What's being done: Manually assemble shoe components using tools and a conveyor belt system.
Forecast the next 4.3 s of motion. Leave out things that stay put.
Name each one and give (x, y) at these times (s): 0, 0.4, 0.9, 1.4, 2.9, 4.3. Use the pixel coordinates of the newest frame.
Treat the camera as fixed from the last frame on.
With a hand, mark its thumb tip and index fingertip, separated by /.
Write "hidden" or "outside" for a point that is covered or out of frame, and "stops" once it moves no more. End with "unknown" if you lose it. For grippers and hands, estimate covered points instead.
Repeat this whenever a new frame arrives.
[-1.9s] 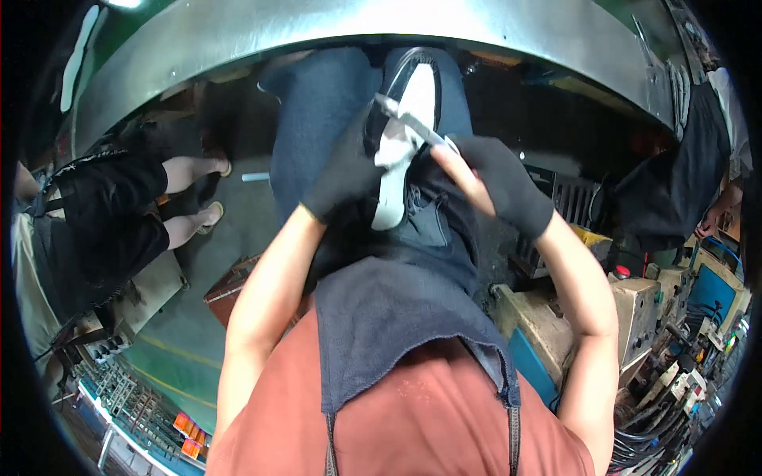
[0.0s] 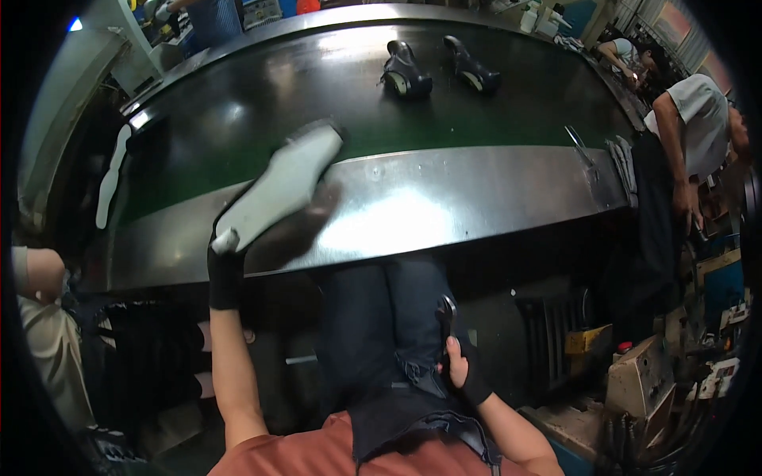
metal lasting pliers: (448, 327) (440, 326) (410, 357) (398, 388) (408, 327) (413, 359)
black shoe with white insole: (281, 184) (375, 342) (392, 354) (385, 365) (391, 324) (396, 319)
left hand: (248, 237)/(236, 219) (375, 322)/(377, 297) (380, 308)/(407, 307) (345, 344)/(380, 342) (392, 341)/(366, 318) (388, 349)/(392, 341)
right hand: (449, 338)/(439, 349) (449, 341)/(443, 360) (429, 359)/(413, 382) (402, 394)/(405, 394) (417, 334)/(434, 326) (428, 363)/(441, 364)

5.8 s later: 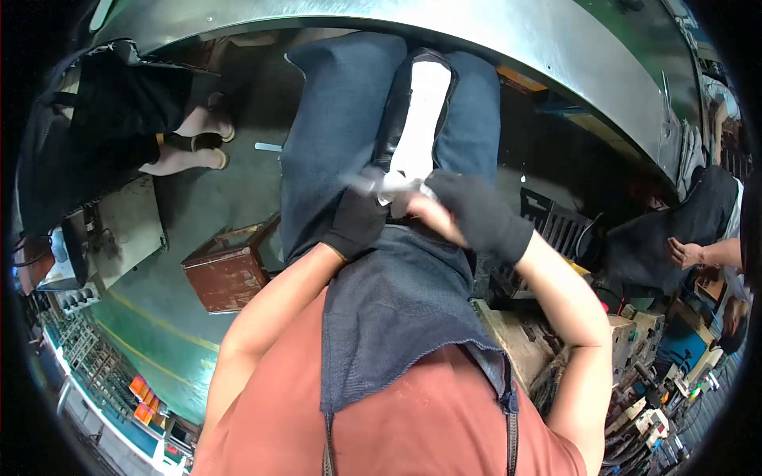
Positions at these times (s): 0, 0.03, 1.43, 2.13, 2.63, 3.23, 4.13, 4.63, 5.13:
metal lasting pliers: (399, 187) (412, 178) (450, 187) (448, 165) (391, 203) (429, 170) (477, 146) (428, 204) (349, 281)
black shoe with white insole: (416, 129) (416, 129) (442, 138) (428, 117) (411, 124) (421, 128) (431, 127) (434, 139) (440, 141)
left hand: (389, 201)/(379, 178) (391, 198)/(378, 171) (419, 190)/(397, 134) (411, 147)/(376, 98) (376, 143)/(383, 114) (383, 139)/(388, 100) (416, 130)/(402, 89) (404, 155)/(396, 108) (432, 170)/(401, 102)
right hand: (411, 213)/(421, 206) (422, 202)/(432, 201) (465, 207)/(476, 215) (471, 180)/(489, 187) (404, 235)/(427, 218) (442, 200)/(458, 198) (497, 168)/(523, 179) (453, 240)/(484, 221) (396, 291)/(426, 265)

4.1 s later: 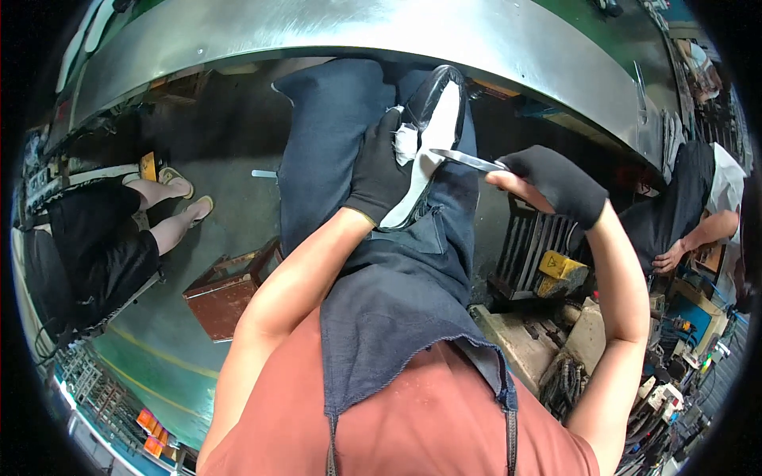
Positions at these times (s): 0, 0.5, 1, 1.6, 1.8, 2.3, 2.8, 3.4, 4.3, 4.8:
metal lasting pliers: (469, 161) (429, 218) (361, 295) (463, 163) (457, 162) (492, 183) (419, 198) (479, 195) (496, 198) (443, 161)
black shoe with white insole: (425, 145) (429, 156) (434, 157) (429, 156) (424, 157) (421, 155) (418, 155) (413, 162) (395, 161) (409, 162)
left hand: (411, 149)/(395, 111) (402, 173)/(390, 129) (428, 186)/(395, 123) (426, 198)/(391, 120) (419, 172)/(402, 126) (434, 142)/(413, 127) (428, 199)/(423, 164) (413, 229)/(374, 156) (424, 143)/(414, 79) (401, 149)/(398, 130)
right hand: (489, 180)/(514, 187) (454, 249)/(481, 230) (405, 301)/(430, 275) (480, 192)/(489, 205) (467, 180)/(483, 187) (507, 201)/(517, 199) (459, 209)/(471, 194) (476, 220)/(474, 233) (497, 219)/(477, 234) (455, 177)/(474, 175)

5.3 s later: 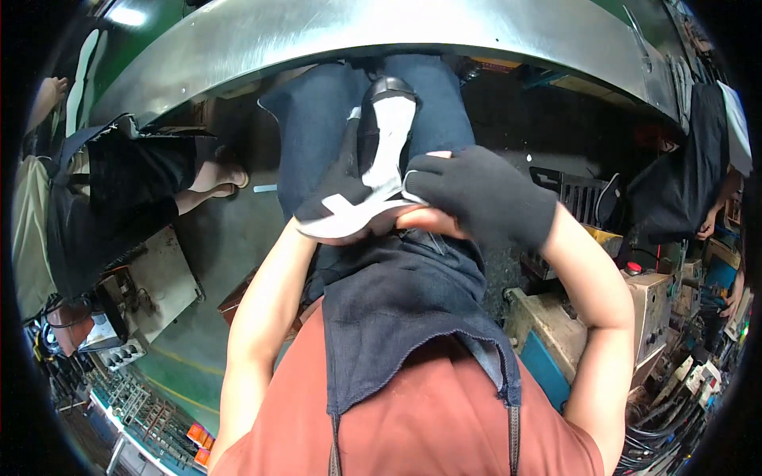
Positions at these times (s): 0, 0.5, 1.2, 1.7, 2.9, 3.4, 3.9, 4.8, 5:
metal lasting pliers: (367, 212) (399, 165) (474, 177) (467, 172) hidden hidden (572, 210) (383, 207) (390, 193)
black shoe with white insole: (385, 149) (373, 157) outside outside outside outside outside hidden hidden
black shoe with white insole: hidden hidden outside outside (294, 119) (350, 174) (359, 166) (356, 162) (364, 240)
left hand: (389, 192)/(355, 124) (379, 183)/(345, 123) outside outside (283, 122)/(287, 59) (387, 139)/(384, 100) (373, 66)/(398, 94) (307, 116)/(370, 124) (323, 198)/(378, 168)
right hand: (404, 220)/(423, 197) (423, 194)/(437, 196) (483, 181)/(454, 215) (470, 180)/(450, 189) unknown

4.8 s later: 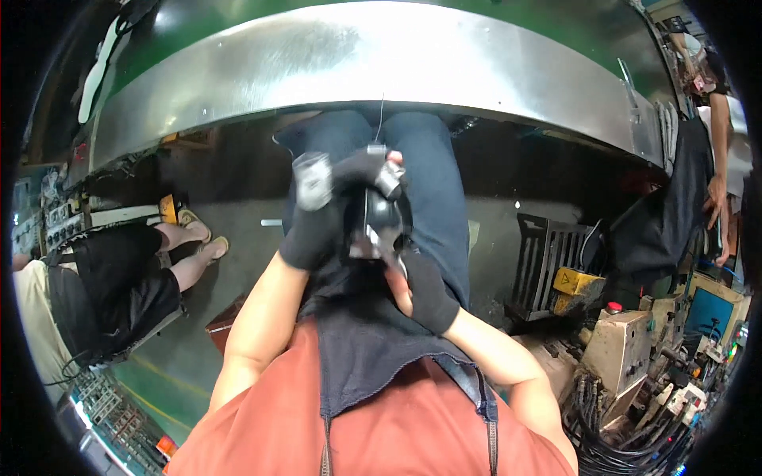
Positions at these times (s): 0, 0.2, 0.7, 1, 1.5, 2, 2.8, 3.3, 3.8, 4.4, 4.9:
metal lasting pliers: (386, 251) (395, 239) (419, 207) (425, 179) (410, 194) (392, 157) (409, 250) (380, 220) (422, 253) (433, 222) (395, 265)
black shoe with white insole: (379, 217) (377, 286) (389, 207) (390, 202) (391, 197) (386, 206) (393, 198) stops
left hand: (338, 167)/(389, 177) (342, 244)/(389, 217) (372, 178)/(378, 166) (384, 212)/(373, 177) (381, 198)/(373, 176) (389, 187)/(369, 158) (374, 223)/(396, 222) (384, 230)/(380, 217) (378, 238)/(382, 230) (372, 241)/(392, 234) (406, 261)/(394, 232)
right hand: (384, 274)/(386, 270) (405, 346)/(414, 322) (425, 216)/(416, 243) (432, 183)/(426, 207) (425, 204)/(449, 206) (426, 192)/(448, 186) (422, 262)/(438, 262) (406, 250)/(413, 244) (441, 273)/(450, 279) (444, 248)/(455, 258) (414, 286)/(430, 274)

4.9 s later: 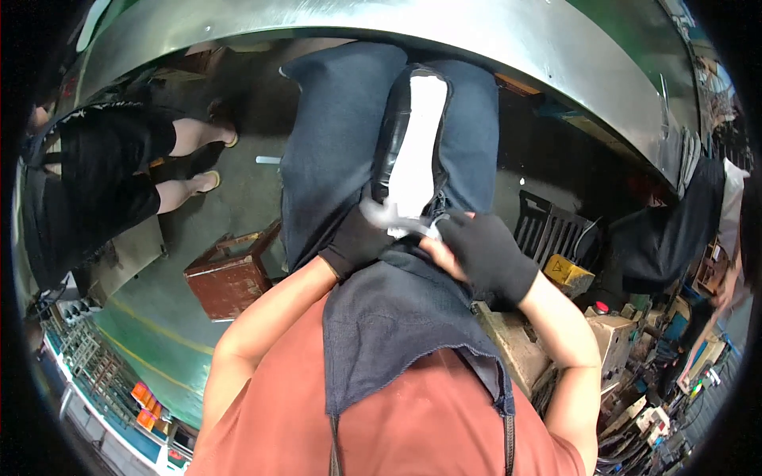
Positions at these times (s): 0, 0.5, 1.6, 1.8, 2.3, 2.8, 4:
metal lasting pliers: (405, 224) (409, 204) (440, 179) (438, 175) (391, 240) (393, 211) (452, 155)
black shoe with white insole: (411, 149) (411, 148) (431, 138) (422, 132) (419, 132) (418, 141) (428, 138)
left hand: (415, 219)/(405, 186) (399, 226)/(380, 178) (414, 191)/(391, 142) (396, 144)/(410, 135) (412, 150)/(384, 106) (391, 153)/(393, 124) (417, 143)/(392, 107)
right hand: (424, 249)/(442, 239) (424, 230)/(436, 225) (459, 201)/(481, 193) (459, 191)/(478, 177) (416, 262)/(437, 253) (413, 249)/(430, 232) (468, 175)/(488, 165)

